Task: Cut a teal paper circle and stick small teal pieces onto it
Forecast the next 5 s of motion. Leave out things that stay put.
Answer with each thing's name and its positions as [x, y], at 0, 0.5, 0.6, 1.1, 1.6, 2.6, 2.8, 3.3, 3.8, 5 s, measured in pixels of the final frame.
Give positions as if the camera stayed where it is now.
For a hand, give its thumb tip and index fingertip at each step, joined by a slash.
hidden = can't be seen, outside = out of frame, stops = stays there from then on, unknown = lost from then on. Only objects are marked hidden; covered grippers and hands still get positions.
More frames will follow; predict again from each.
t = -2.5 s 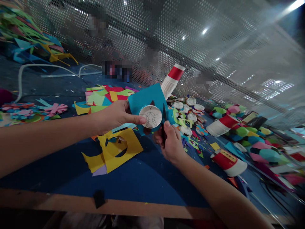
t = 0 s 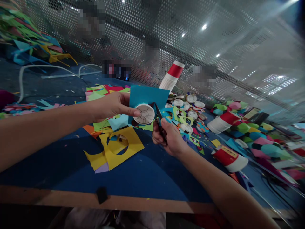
teal paper sheet: [148, 101] [148, 100] [147, 99] [150, 102] [150, 104] [149, 111] [149, 111] [147, 115] [145, 118] [143, 120]
white round template with drawn lines: [144, 114] [143, 114] [143, 113] [143, 116] [145, 118] [143, 126] [142, 127] [140, 131] [137, 135] [134, 135]
small black scissors: [160, 121] [159, 121] [160, 121] [159, 123] [160, 122] [158, 129] [158, 130] [155, 130] [153, 133] [150, 133]
left hand: [144, 115]/[144, 109] [140, 115]/[141, 108] [140, 115]/[141, 108] [141, 117]/[143, 110] [144, 119]/[146, 112] [141, 126]/[144, 121] [141, 125]/[143, 122] [139, 130]/[143, 126] [137, 133]/[139, 130] [136, 135]/[134, 114]
right hand: [161, 116]/[156, 130] [162, 117]/[155, 131] [162, 117]/[155, 131] [160, 119]/[158, 131] [161, 119]/[158, 133] [156, 122]/[159, 139] [155, 123]/[160, 139] [153, 125]/[158, 141] [152, 129]/[158, 143] [151, 129]/[154, 143]

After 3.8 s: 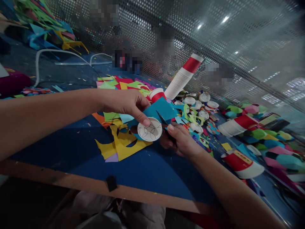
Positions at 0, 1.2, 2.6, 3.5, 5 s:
teal paper sheet: [159, 113] [157, 115] [156, 118] [161, 110] [152, 116]
white round template with drawn lines: [150, 129] [146, 129] [145, 131] [153, 122] [149, 129]
small black scissors: [166, 129] [162, 129] [161, 128] [167, 121] [161, 125]
left hand: [150, 127]/[152, 125] [149, 129]/[146, 108] [151, 129]/[147, 109] [153, 128]/[154, 115] [146, 132]/[151, 120]
right hand: [166, 125]/[169, 140] [164, 125]/[164, 140] [162, 125]/[164, 140] [169, 119]/[167, 132] [161, 123]/[165, 137]

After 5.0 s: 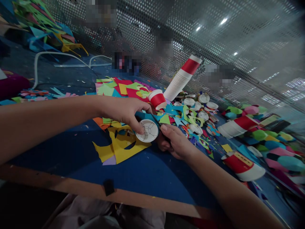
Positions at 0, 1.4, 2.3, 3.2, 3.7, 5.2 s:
teal paper sheet: [151, 118] [154, 111] [155, 111] [152, 111] stops
white round template with drawn lines: [147, 130] [152, 122] [152, 123] [149, 125] stops
small black scissors: [159, 127] [166, 121] [165, 121] [162, 122] stops
left hand: [144, 134]/[149, 121] [154, 131]/[156, 119] [155, 129]/[152, 125] [151, 131]/[147, 128] [150, 128]/[148, 127] [149, 127]/[146, 121]
right hand: [159, 124]/[164, 139] [167, 119]/[166, 134] [164, 119]/[166, 132] [161, 120]/[162, 133] [161, 120]/[162, 133] [161, 118]/[161, 133]

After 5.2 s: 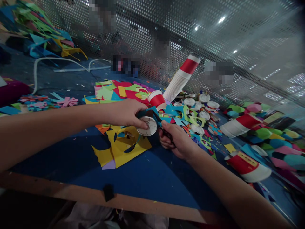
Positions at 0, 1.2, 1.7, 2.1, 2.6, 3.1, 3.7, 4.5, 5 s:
right hand: [160, 119]/[161, 135] [160, 121]/[166, 138] [159, 124]/[164, 140] [161, 122]/[163, 137] [160, 121]/[162, 135] [163, 120]/[163, 135] [161, 121]/[162, 136] [160, 121]/[165, 136] [166, 119]/[167, 133]

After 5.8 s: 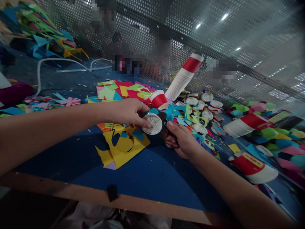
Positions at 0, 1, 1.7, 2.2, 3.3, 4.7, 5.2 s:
teal paper sheet: [159, 114] [156, 118] [152, 120] [152, 119] [152, 123] [152, 127] [151, 128]
white round template with drawn lines: [152, 124] [150, 128] [148, 128] [147, 128] [146, 133] [146, 137] [145, 138]
small black scissors: [165, 123] [163, 124] [162, 125] [161, 126] [161, 130] [158, 130] [156, 130]
left hand: [152, 129]/[147, 125] [149, 131]/[143, 128] [147, 131]/[142, 127] [147, 130]/[146, 126] [147, 135]/[149, 122] [147, 140]/[154, 123] [145, 141]/[154, 121]
right hand: [166, 121]/[167, 134] [164, 123]/[169, 137] [163, 125]/[165, 138] [163, 125]/[166, 138] [161, 126]/[161, 141] [158, 128]/[165, 142] [155, 128]/[160, 142]

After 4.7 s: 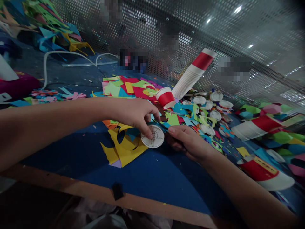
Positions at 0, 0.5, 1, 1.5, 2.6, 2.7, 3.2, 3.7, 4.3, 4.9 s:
teal paper sheet: [158, 126] [157, 126] [158, 126] [159, 125] [171, 123] [167, 125] [181, 120] [196, 114] stops
white round template with drawn lines: [152, 136] [151, 137] [152, 137] [151, 137] [151, 136] [150, 136] [150, 126] [154, 111] [167, 127] [183, 136]
small black scissors: [165, 129] [163, 129] [164, 130] [165, 130] [190, 111] [186, 112] [219, 103] [211, 110] hidden hidden
left hand: [154, 140]/[161, 122] [151, 140]/[160, 120] [152, 140]/[160, 118] [151, 141]/[160, 117] [157, 137]/[155, 125] [158, 135]/[154, 126] [158, 123]/[155, 114] [158, 110]/[159, 104] [171, 133]/[167, 119] [181, 140]/[174, 117]
right hand: [166, 127]/[172, 142] [163, 127]/[167, 141] [164, 128]/[171, 143] [165, 127]/[172, 142] [175, 123]/[187, 122] [171, 127]/[184, 124] [197, 112]/[210, 114] [196, 111]/[206, 118] [170, 127]/[166, 122] [183, 127]/[177, 126]

